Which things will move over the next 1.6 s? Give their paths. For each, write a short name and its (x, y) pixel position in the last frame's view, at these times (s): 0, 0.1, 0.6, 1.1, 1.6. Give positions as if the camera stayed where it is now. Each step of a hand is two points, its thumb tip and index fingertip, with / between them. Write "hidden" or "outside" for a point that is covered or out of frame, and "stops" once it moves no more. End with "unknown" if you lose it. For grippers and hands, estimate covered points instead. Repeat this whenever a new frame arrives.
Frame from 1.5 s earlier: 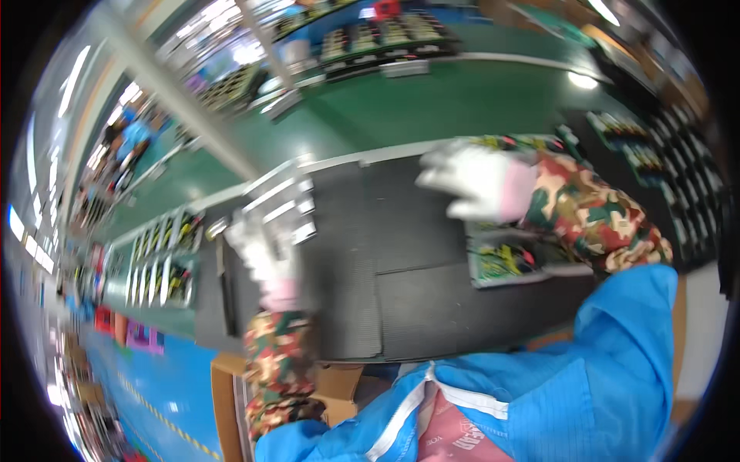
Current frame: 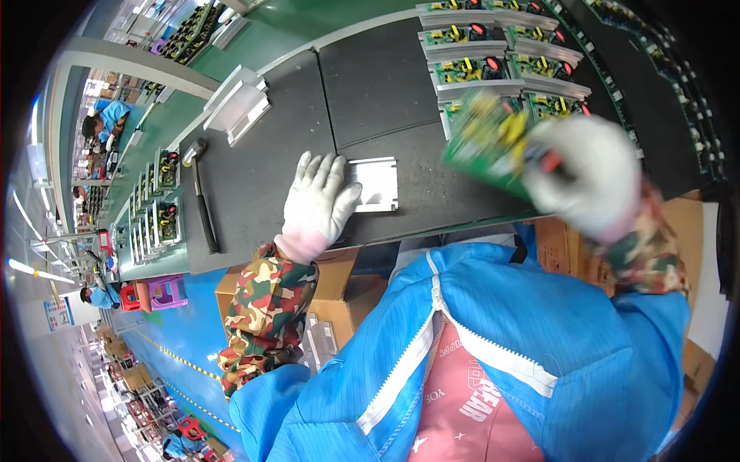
green circuit board: (503, 144) (456, 185) (439, 191) (438, 194) (438, 199)
right hand: (536, 168)/(536, 144) (474, 205)/(487, 187) (446, 205)/(459, 190) (444, 211)/(455, 192) (450, 222)/(456, 204)

